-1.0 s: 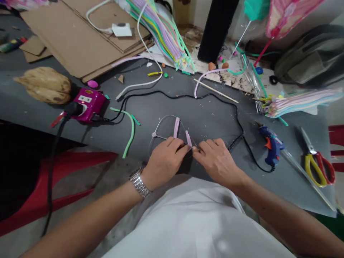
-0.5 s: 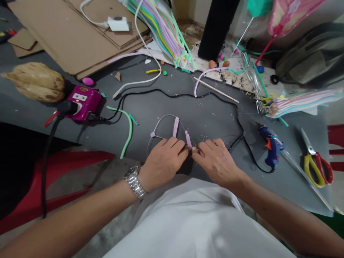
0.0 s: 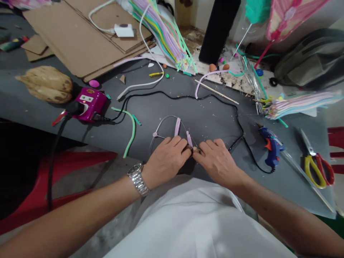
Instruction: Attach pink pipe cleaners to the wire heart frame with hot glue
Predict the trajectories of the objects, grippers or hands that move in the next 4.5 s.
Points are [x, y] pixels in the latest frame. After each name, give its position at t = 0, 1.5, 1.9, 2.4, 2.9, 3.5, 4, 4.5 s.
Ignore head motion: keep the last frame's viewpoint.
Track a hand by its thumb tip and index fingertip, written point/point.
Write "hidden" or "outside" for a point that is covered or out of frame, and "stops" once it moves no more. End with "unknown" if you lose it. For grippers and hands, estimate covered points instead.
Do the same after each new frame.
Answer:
left hand: [187, 153]/[187, 152] [172, 166]/[173, 166] [172, 167]/[176, 165] [180, 171]/[181, 169] [180, 163]/[183, 158] stops
right hand: [200, 154]/[196, 155] [201, 153]/[195, 152] [203, 152]/[196, 153] [200, 154]/[196, 152] [201, 154]/[196, 152] [198, 157]/[192, 150] [199, 159]/[190, 151] [190, 164]/[183, 156]

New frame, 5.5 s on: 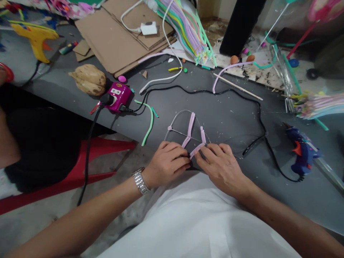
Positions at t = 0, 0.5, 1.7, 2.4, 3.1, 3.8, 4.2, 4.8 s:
left hand: [189, 163]/[189, 162] [190, 161]/[192, 161] [191, 159]/[192, 156] [189, 155]/[190, 158] [188, 152]/[190, 156] [189, 151]/[191, 153] [189, 152]/[192, 154] [190, 151]/[190, 155]

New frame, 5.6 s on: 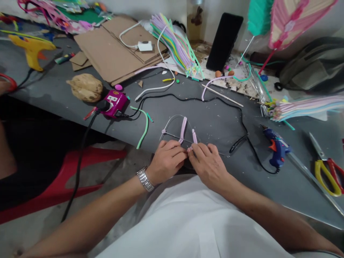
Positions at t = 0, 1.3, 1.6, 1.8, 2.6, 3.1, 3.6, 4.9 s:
blue hot glue gun: [277, 145] hidden [286, 152] [238, 144] [212, 145] [211, 146] stops

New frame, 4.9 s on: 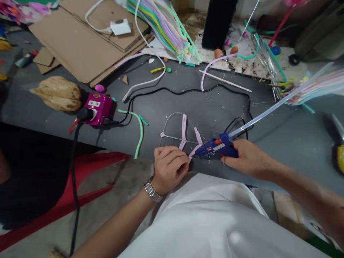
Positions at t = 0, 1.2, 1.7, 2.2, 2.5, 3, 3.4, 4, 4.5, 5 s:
blue hot glue gun: [218, 147] [218, 147] [217, 148] [216, 149] [225, 146] [264, 127] [261, 114] outside [318, 128] [308, 137]
right hand: [223, 159]/[229, 162] [223, 159]/[229, 162] [222, 159]/[228, 163] [222, 160]/[225, 163] [225, 159]/[230, 161] [268, 140]/[273, 136] [267, 128]/[267, 125] [328, 145]/outside [321, 134]/[326, 138] [265, 161]/[262, 153]

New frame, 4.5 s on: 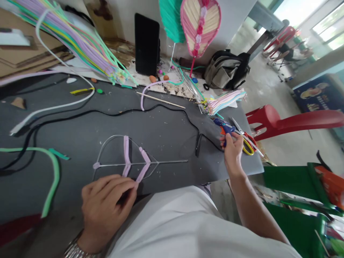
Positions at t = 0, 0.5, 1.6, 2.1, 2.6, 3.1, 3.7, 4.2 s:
wire heart frame with pink pipe cleaners: [128, 164] [129, 164] [128, 165] [129, 165] [128, 165] [128, 165] [129, 165] [124, 155]
blue hot glue gun: [226, 128] [223, 135] stops
left hand: [134, 183]/[136, 186] [134, 183]/[136, 187] [133, 180]/[136, 184] [136, 176]/[137, 182] [133, 179]/[134, 181] [133, 190]/[139, 186] [136, 188]/[137, 192] [113, 220]/[122, 215]
right hand: [228, 132]/[231, 134] [199, 161]/[195, 155] [153, 185]/[144, 182] [151, 186]/[145, 184] [154, 185]/[144, 182] [153, 185]/[143, 181] [154, 182]/[145, 179] [171, 161]/[171, 168]

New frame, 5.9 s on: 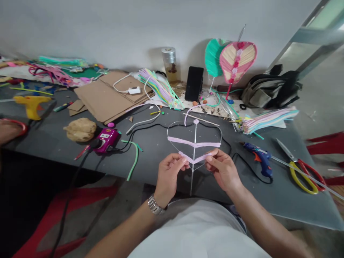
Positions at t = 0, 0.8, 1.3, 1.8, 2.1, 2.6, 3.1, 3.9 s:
left hand: [187, 158]/[185, 161] [183, 156]/[183, 158] [194, 161]/[193, 168] [192, 159]/[190, 165] [197, 164]/[194, 169] [196, 161]/[194, 166] [200, 161]/[197, 165] [197, 162]/[190, 183]
right hand: [206, 158]/[210, 158] [206, 158]/[211, 160] [206, 159]/[209, 159] [211, 156]/[210, 156] [205, 154]/[203, 155] [211, 162]/[210, 160] [212, 164]/[212, 166] [195, 162]/[194, 169]

